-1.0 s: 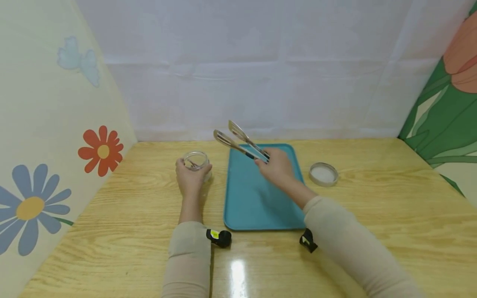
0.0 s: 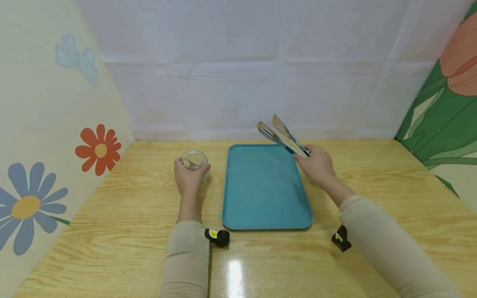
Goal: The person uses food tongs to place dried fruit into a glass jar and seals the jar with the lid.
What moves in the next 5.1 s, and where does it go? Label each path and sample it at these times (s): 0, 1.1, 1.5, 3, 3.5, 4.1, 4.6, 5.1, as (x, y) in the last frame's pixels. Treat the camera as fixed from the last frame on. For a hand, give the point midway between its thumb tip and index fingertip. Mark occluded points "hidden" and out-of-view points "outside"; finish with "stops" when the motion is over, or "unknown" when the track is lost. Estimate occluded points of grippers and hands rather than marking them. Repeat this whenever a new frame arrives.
metal food tongs: (291, 144) (333, 150) (342, 155) (361, 170) stops
right hand: (289, 152) (332, 160) (340, 165) (359, 182) (359, 185) (360, 187) (349, 173) (323, 174)

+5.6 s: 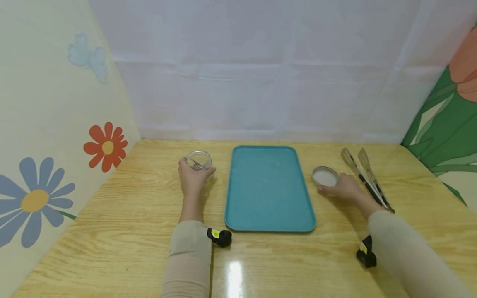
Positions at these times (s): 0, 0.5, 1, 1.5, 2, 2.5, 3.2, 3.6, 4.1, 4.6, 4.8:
clear glass jar: (200, 166) (200, 166) (200, 166) (201, 166) (205, 160) (214, 153) (236, 151) (250, 155) (261, 159) (264, 161) (266, 162)
round jar lid: (326, 177) (325, 177) (326, 173) (324, 172) (325, 167) (321, 159) (303, 153) (288, 155) (288, 156) (291, 152) (293, 150)
right hand: (320, 185) (319, 184) (318, 179) (318, 178) (319, 171) (312, 163) (296, 157) (281, 159) (281, 159) (283, 152) (281, 149)

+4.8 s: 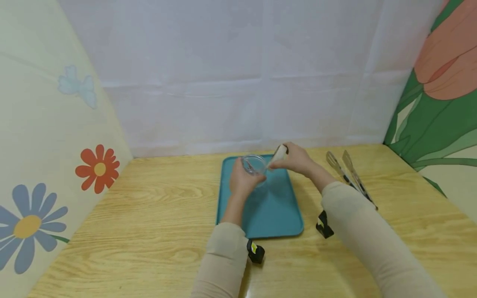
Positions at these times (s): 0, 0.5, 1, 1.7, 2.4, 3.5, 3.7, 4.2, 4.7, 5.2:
clear glass jar: (254, 170) (259, 171) (262, 173) (263, 174) (262, 174) (260, 175) (261, 175) (258, 172) (257, 173) (262, 177)
round jar lid: (278, 156) (268, 154) (261, 161) (263, 162) (264, 162) (260, 162) (263, 162) (258, 160) (257, 160) (263, 163)
left hand: (247, 168) (251, 169) (257, 171) (257, 170) (257, 169) (253, 167) (256, 167) (251, 166) (251, 165) (257, 168)
right hand: (267, 156) (258, 154) (251, 156) (253, 161) (254, 165) (253, 167) (254, 165) (251, 162) (252, 162) (255, 165)

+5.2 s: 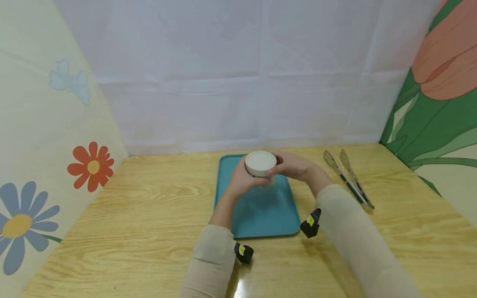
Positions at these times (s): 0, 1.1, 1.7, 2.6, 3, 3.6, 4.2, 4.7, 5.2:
clear glass jar: (260, 176) (254, 173) (260, 177) (254, 174) (257, 176) (257, 176) (252, 173) (218, 164) (191, 172)
round jar lid: (261, 162) (254, 159) (260, 163) (253, 161) (257, 163) (257, 163) (251, 159) (217, 152) (188, 161)
left hand: (255, 167) (248, 163) (254, 168) (246, 166) (250, 167) (248, 167) (244, 163) (211, 156) (182, 165)
right hand: (253, 164) (248, 161) (250, 165) (246, 163) (249, 165) (249, 164) (251, 158) (268, 151) unknown

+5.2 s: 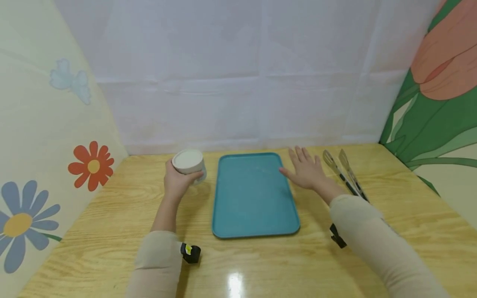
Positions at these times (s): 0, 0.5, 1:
clear glass jar: (192, 171) (187, 177) (183, 183)
round jar lid: (188, 161) (183, 168) (179, 173)
left hand: (182, 164) (177, 172) (173, 178)

